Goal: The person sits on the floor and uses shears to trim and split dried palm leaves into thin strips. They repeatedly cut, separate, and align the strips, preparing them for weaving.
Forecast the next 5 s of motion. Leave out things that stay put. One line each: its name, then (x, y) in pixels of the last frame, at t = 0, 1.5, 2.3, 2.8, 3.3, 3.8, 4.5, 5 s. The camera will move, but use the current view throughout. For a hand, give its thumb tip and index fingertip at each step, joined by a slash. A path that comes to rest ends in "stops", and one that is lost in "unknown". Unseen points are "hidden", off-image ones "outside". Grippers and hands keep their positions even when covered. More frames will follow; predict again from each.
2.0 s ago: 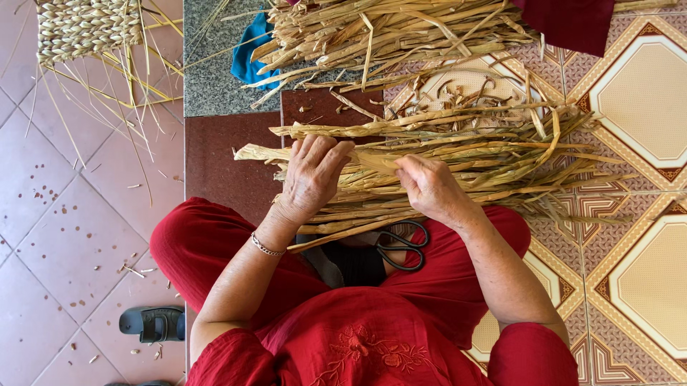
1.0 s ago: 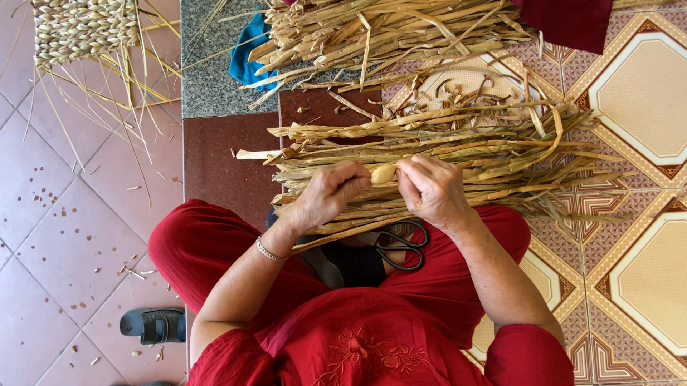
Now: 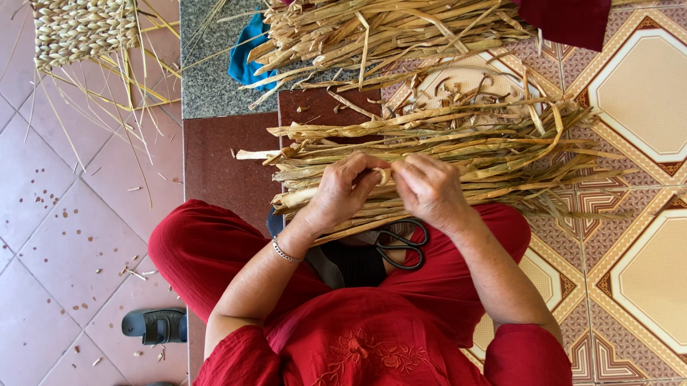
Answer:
pale dried leaf strip: (408, 172) (415, 173) (413, 171) (413, 171) (408, 174) (399, 168) (434, 156) (442, 139)
left hand: (380, 176)/(379, 163) (350, 190)/(356, 203) (360, 174)/(363, 188) (364, 181)/(362, 174) (382, 194)/(383, 168) (371, 172)/(373, 163) (283, 140)/(281, 126) (338, 152)/(339, 145)
right hand: (395, 170)/(394, 167) (408, 169)/(399, 166) (401, 169)/(396, 161) (399, 173)/(397, 166) (395, 172)/(390, 165) (379, 164)/(375, 156) (430, 159)/(431, 155) (449, 145)/(455, 133)

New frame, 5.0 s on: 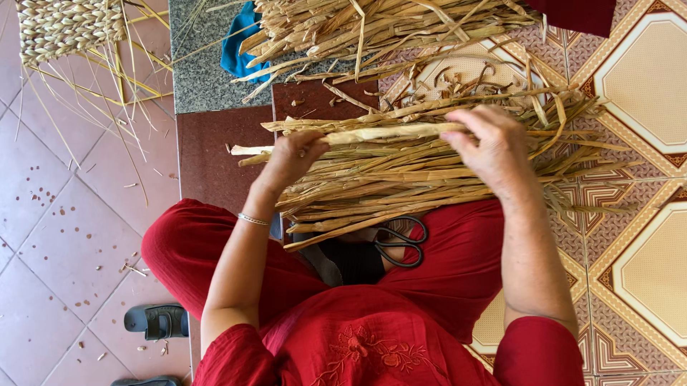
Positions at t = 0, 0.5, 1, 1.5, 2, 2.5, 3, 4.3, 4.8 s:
pale dried leaf strip: (435, 130) (427, 112) (421, 116) stops
long golden dried leaf strip: hidden hidden (437, 164) (433, 164) (424, 164) (415, 179) (413, 176) (406, 176) (444, 160)
left hand: (329, 145)/(329, 138) (332, 138)/(334, 124) (359, 178)/(355, 160) (344, 173)/(343, 160) (346, 182)/(347, 182) (340, 165)/(342, 157) (357, 176)/(347, 155) (380, 178)/(375, 172) (338, 179)/(341, 165)
right hand: (443, 135)/(449, 122) (445, 133)/(451, 125) (414, 167)/(416, 163) (407, 168)/(406, 157) (404, 163)/(400, 160) (391, 178)/(390, 172) (388, 179)/(388, 168) (391, 174)/(386, 171) (441, 161)/(436, 145)

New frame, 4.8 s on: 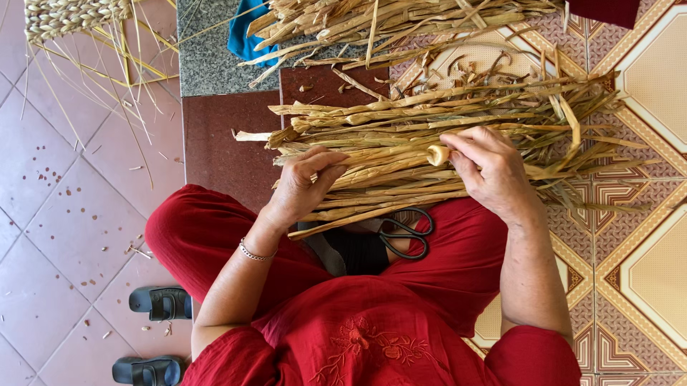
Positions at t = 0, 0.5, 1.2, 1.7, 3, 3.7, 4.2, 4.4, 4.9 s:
long golden dried leaf strip: (451, 152) (456, 140) (476, 122) (473, 102) (444, 113) stops
tan dried leaf strip: hidden hidden hidden hidden (427, 147) (413, 163) (408, 165) (402, 174) (404, 170)
left hand: (342, 171)/(346, 157) (280, 135)/(282, 129) (267, 124)/(269, 119) (295, 126)/(294, 119) (346, 153)/(344, 152) (348, 164)/(352, 150) (358, 191)/(363, 200) (351, 170)/(347, 167) (360, 186)/(360, 180)
right hand: (448, 154)/(443, 137) (437, 138)/(443, 136) (491, 115)/(496, 124) (515, 85)/(526, 88) (422, 146)/(426, 147) (393, 171)/(393, 165) (393, 164)/(391, 160) (380, 177)/(378, 167) (388, 173)/(384, 170)

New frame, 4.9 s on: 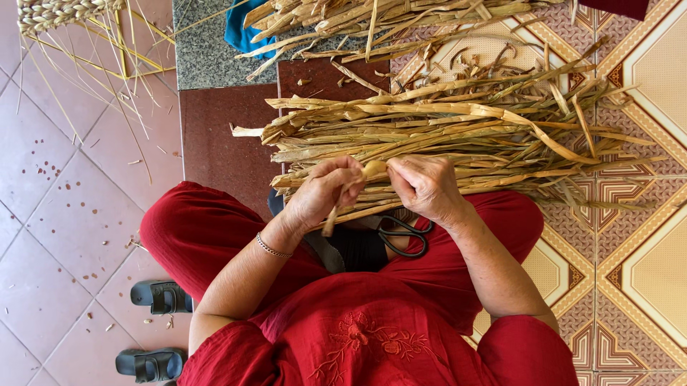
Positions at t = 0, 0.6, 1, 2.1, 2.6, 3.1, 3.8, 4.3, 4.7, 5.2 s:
tan dried leaf strip: (408, 167) (404, 167) (402, 168) (427, 116) (419, 118) (419, 118) hidden hidden hidden hidden
thick tan dried leaf strip: hidden hidden hidden hidden (418, 171) (404, 142) (381, 106) (372, 124) stops
left hand: (362, 181)/(362, 175) (371, 184)/(371, 181) (373, 178)/(376, 159) (342, 120)/(344, 115) (348, 182)/(344, 167) (323, 142)/(321, 133) (318, 139)/(322, 144) (312, 124)/(311, 120) (328, 136)/(320, 132) (339, 148)/(341, 152)
right hand: (391, 169)/(387, 166) (390, 164)/(385, 162) (388, 166)/(390, 172) (511, 115)/(514, 112) (407, 175)/(410, 171) (393, 146)/(392, 136) (371, 106)/(365, 104) (361, 127)/(359, 126) (356, 137)/(352, 126) (366, 130)/(360, 125)

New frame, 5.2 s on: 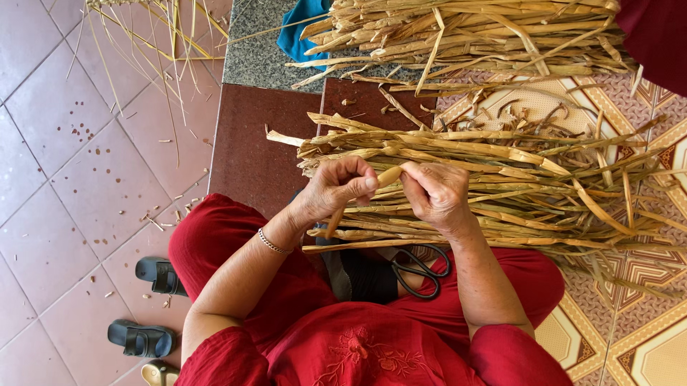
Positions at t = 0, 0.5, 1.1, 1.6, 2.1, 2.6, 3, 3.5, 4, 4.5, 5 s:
thick tan dried leaf strip: (415, 169) (417, 171) (413, 180) (448, 144) (426, 162) (432, 169) (421, 167) (427, 167) (429, 167) (430, 165) (424, 175)
left hand: (374, 182)/(374, 185) (387, 194)/(394, 165) (387, 184)/(381, 177) (360, 165)/(361, 153) (365, 168)/(372, 141) (362, 167)/(360, 163) (354, 158)/(361, 164) (355, 164)/(364, 144) (364, 165)/(371, 155) (365, 167)/(369, 154) (384, 191)/(381, 163)
right hand: (405, 170)/(401, 165) (407, 170)/(402, 162) (398, 179)/(393, 171) (469, 151)/(465, 134) (399, 178)/(400, 157) (427, 169)/(422, 169) (398, 175)/(396, 162) (414, 168)/(411, 165) (416, 161)/(410, 157) (417, 161)/(414, 159) (409, 170)/(403, 166)

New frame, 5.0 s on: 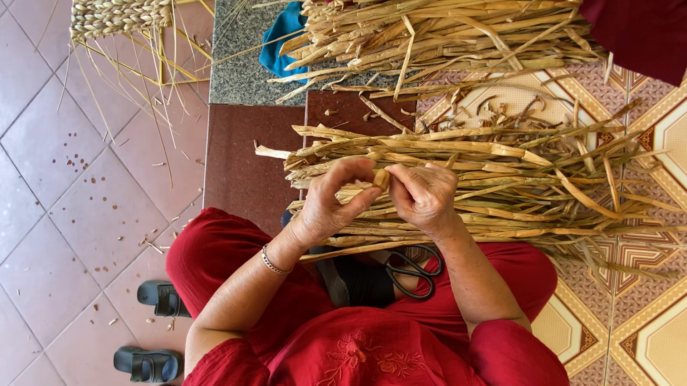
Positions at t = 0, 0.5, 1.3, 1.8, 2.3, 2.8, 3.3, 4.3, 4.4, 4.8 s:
thick tan dried leaf strip: (405, 175) (402, 177) (433, 161) (432, 152) (426, 151) (426, 151) hidden hidden hidden hidden
greenish dried leaf strip: hidden hidden hidden hidden (411, 190) (418, 172) (414, 176) (413, 175) (411, 174) (406, 177)
left hand: (374, 193)/(368, 166) (380, 194)/(382, 168) (324, 155)/(333, 143) (327, 158)/(332, 155) (350, 188)/(349, 178) (331, 167)/(331, 164) (349, 177)/(352, 161) (362, 178)/(361, 175) (366, 183)/(369, 190) (373, 194)/(380, 167)
right hand: (397, 170)/(390, 167) (395, 169)/(390, 163) (438, 166)/(448, 159) (439, 166)/(443, 158) (394, 204)/(396, 191) (408, 184)/(405, 166) (396, 182)/(395, 170) (395, 173)/(395, 172) (395, 172)/(396, 169) (391, 175)/(390, 172)

